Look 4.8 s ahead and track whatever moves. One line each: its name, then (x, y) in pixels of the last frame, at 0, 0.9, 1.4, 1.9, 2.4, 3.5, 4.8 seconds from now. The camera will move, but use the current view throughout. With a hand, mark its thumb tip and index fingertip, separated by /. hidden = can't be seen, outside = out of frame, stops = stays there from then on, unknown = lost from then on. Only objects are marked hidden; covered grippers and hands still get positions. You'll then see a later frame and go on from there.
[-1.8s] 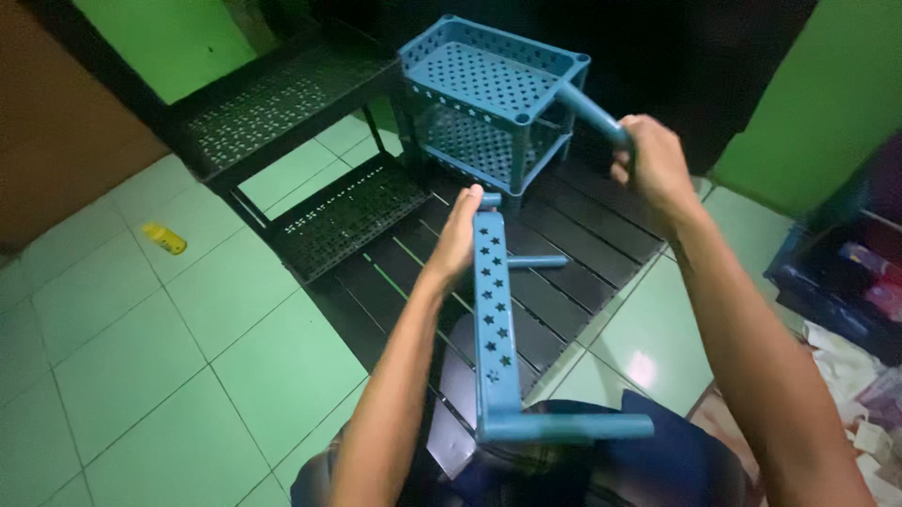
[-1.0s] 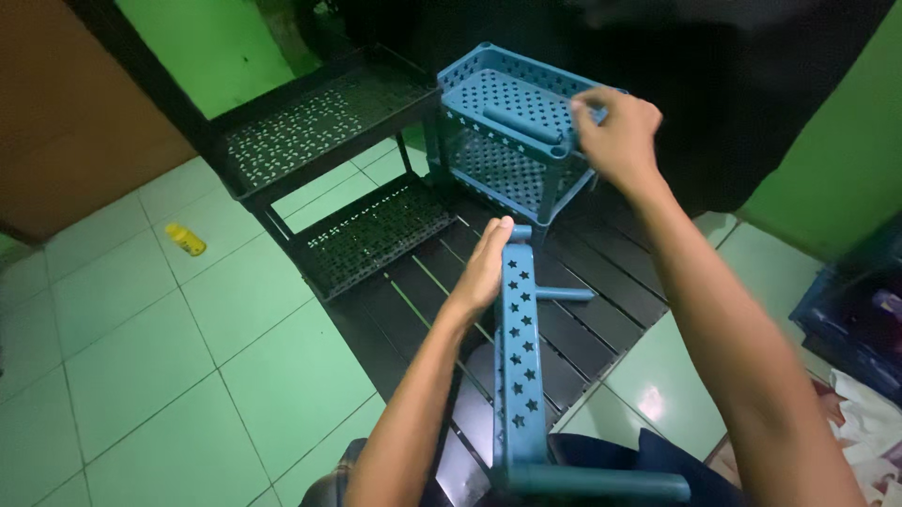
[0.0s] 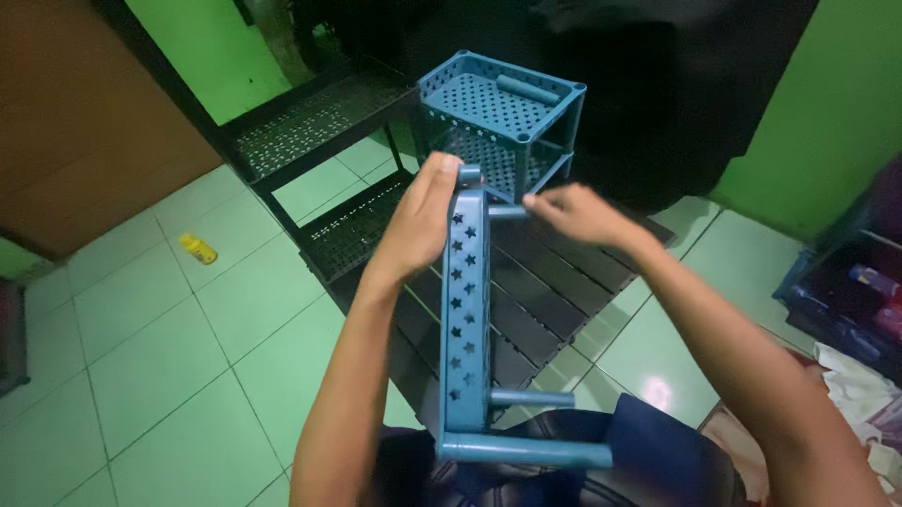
blue star-perforated tray: (467, 310) (480, 260) (491, 261) (504, 266) (505, 266) (504, 269) (501, 272)
blue plastic tube: (516, 211) (526, 156) (544, 163) (536, 166) (533, 171) (528, 176) (526, 173)
blue plastic tube: (534, 399) (531, 270) (539, 269) (542, 269) (541, 271) stops
blue plastic tube: (538, 452) (533, 363) (539, 361) (545, 359) (538, 362) stops
left hand: (447, 161)/(468, 180) (448, 200)/(465, 173) (483, 156)/(491, 148) (482, 158)/(499, 156) stops
right hand: (527, 203)/(542, 227) (551, 146)/(557, 158) (544, 152)/(548, 146) (547, 134)/(567, 171) (563, 140)/(574, 176) (552, 144)/(569, 167) (545, 182)/(553, 152)

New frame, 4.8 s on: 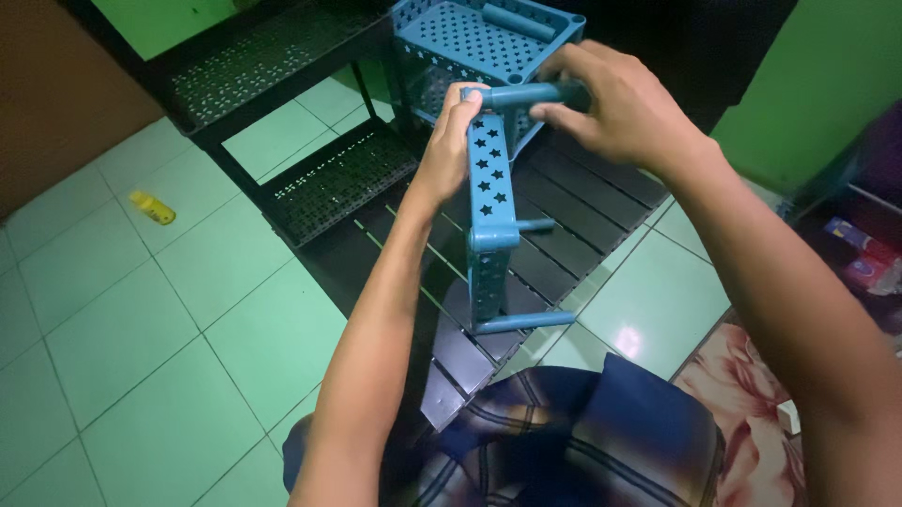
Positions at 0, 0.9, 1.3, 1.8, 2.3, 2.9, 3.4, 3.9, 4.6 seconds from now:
blue star-perforated tray: (490, 223) (490, 220) (489, 221) (490, 217) (478, 218) (452, 241) (464, 234) (483, 203) (480, 224)
blue plastic tube: (536, 94) (537, 97) (568, 50) (488, 29) (496, 30) stops
blue plastic tube: (533, 225) (533, 224) (533, 219) (530, 207) (528, 211) (504, 174) (527, 88) (549, 59) (545, 104)
blue plastic tube: (533, 321) (534, 320) (535, 317) (535, 306) (535, 310) (539, 292) (531, 198) (550, 129) (526, 88)
left hand: (470, 93)/(492, 94) (469, 95)/(492, 99) (467, 95)/(489, 97) (467, 91)/(488, 92) (453, 94)/(471, 102) (417, 135)/(442, 107) (430, 238)/(481, 213) (408, 172)/(426, 103) (473, 96)/(483, 85)
right hand: (541, 118)/(550, 83) (543, 118)/(547, 76) (586, 84)/(583, 62) (508, 33)/(512, 14) (590, 70)/(591, 76) (514, 158)/(532, 169) (537, 86)/(555, 119) (553, 68)/(568, 77) (541, 119)/(565, 109)

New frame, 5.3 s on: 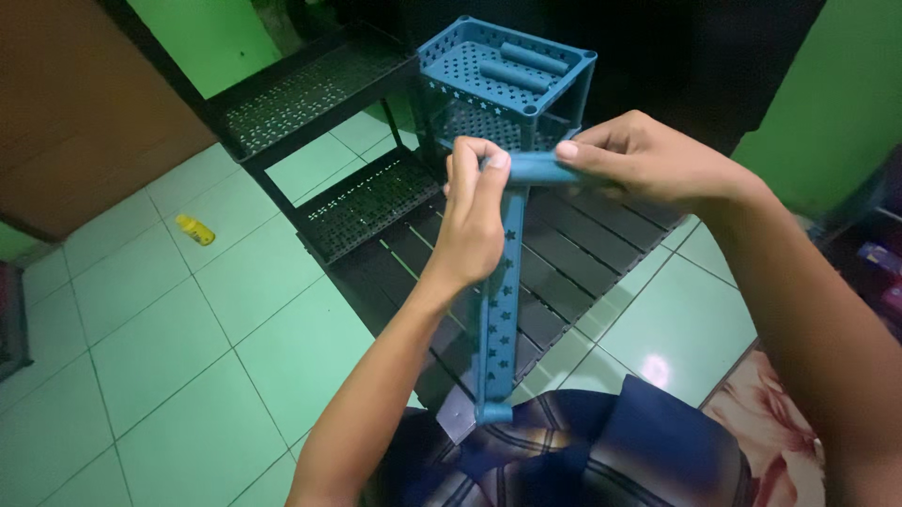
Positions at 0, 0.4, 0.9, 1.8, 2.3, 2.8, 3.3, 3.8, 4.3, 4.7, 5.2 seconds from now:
blue plastic tube: (561, 169) (549, 157) (536, 181) (535, 184) (541, 187) (542, 188) (534, 188) (532, 189) (535, 188) stops
blue plastic tube: (553, 177) (560, 200) (550, 244) stops
left hand: (494, 163)/(503, 161) (485, 171)/(497, 158) (486, 184)/(498, 183) (487, 186)/(495, 197) stops
right hand: (561, 156)/(577, 196) (553, 135)/(576, 178) (533, 159)/(554, 192) (540, 164)/(558, 194) (544, 164)/(569, 199) (554, 162)/(571, 192) (530, 166)/(556, 199) (524, 183)/(544, 193) (511, 198)/(537, 198) (542, 159)/(556, 195) (550, 172)/(567, 189)

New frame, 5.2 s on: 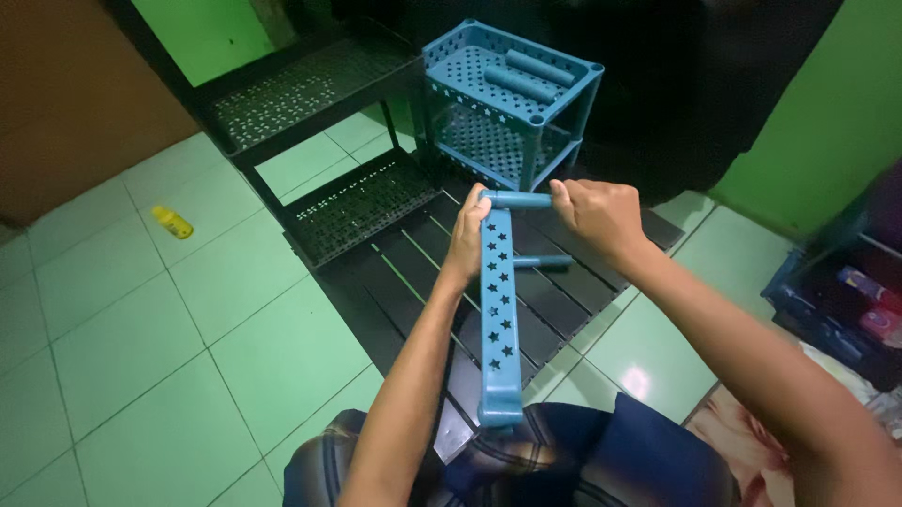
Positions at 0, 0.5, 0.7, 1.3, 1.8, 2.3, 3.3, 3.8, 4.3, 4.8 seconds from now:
blue plastic tube: (540, 200) (531, 202) (529, 201) (547, 198) (547, 201) (546, 200) (548, 202) (562, 197) (536, 74) (519, 88)
right hand: (551, 188)/(566, 204) (526, 190)/(561, 222) (528, 199)/(549, 198) (556, 200)/(569, 218) (558, 198)/(565, 210) (555, 200)/(554, 198) (557, 198)/(562, 207) (576, 191)/(579, 201) (554, 88)/(562, 77) (546, 87)/(549, 87)

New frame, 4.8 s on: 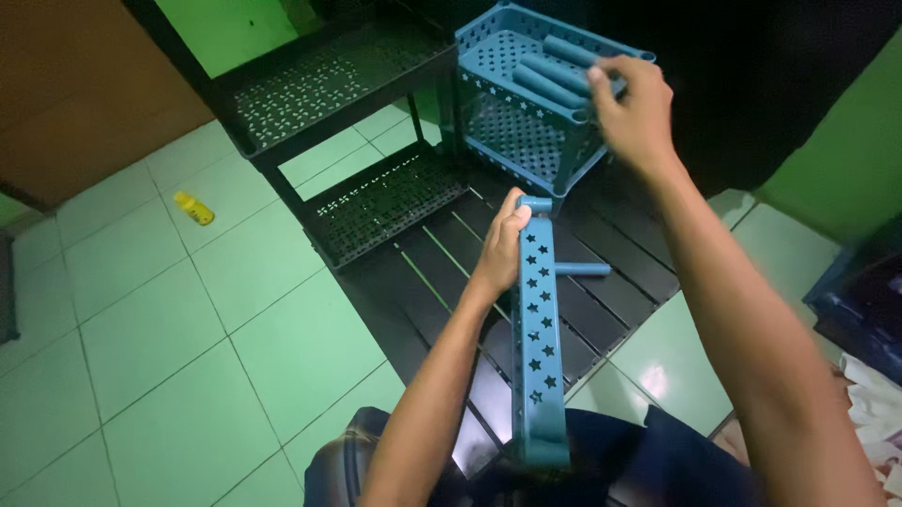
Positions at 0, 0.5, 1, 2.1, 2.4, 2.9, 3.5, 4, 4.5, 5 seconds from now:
blue star-perforated tray: (538, 327) (522, 323) (494, 354) (531, 284) (533, 282) (525, 291) (536, 294) (535, 298) (535, 295) (525, 296)
blue plastic tube: (582, 269) (577, 273) (566, 225) (589, 156) (595, 164) (580, 167) (586, 162) (588, 179) stops
left hand: (522, 207)/(534, 217) (510, 207)/(528, 221) (480, 227)/(500, 206) (527, 183)/(522, 147) (540, 169)/(545, 147) (525, 172)/(533, 153) (533, 174)/(538, 154) (542, 183)/(552, 159) (535, 179)/(544, 156) (526, 180)/(536, 164)
right hand: (599, 76)/(601, 75) (593, 239)/(596, 234) (594, 249)/(598, 229) (636, 115)/(630, 173) (624, 144)/(633, 179) (590, 137)/(621, 196) (602, 140)/(632, 182) (595, 145)/(616, 204) (605, 140)/(619, 183) (590, 147)/(619, 212)

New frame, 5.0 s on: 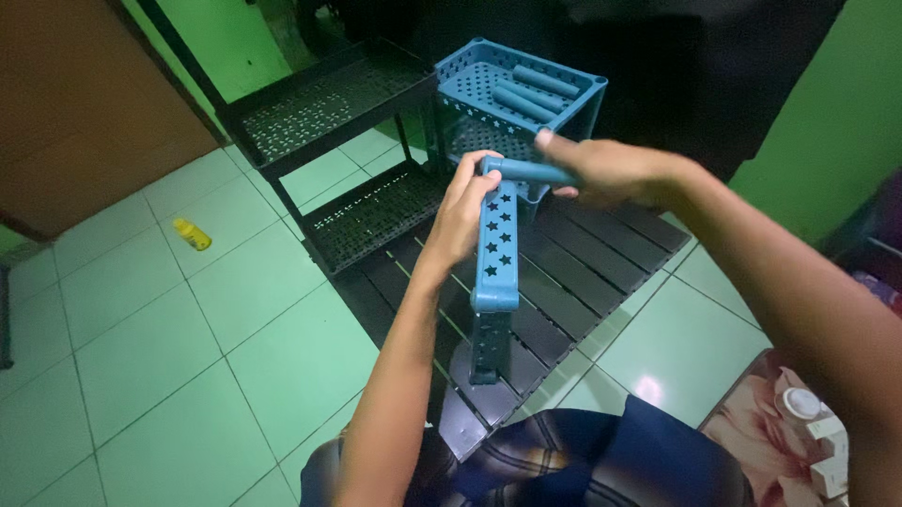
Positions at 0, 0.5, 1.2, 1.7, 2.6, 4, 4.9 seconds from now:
blue plastic tube: (540, 172) (548, 169) (532, 166) (538, 166) (556, 162) (567, 161) (565, 172)
right hand: (542, 149)/(573, 204) (561, 148)/(580, 169) (545, 163)/(572, 191) (566, 125)/(571, 178) (568, 164)/(576, 170) (589, 162)/(590, 160) (582, 181)/(586, 176)

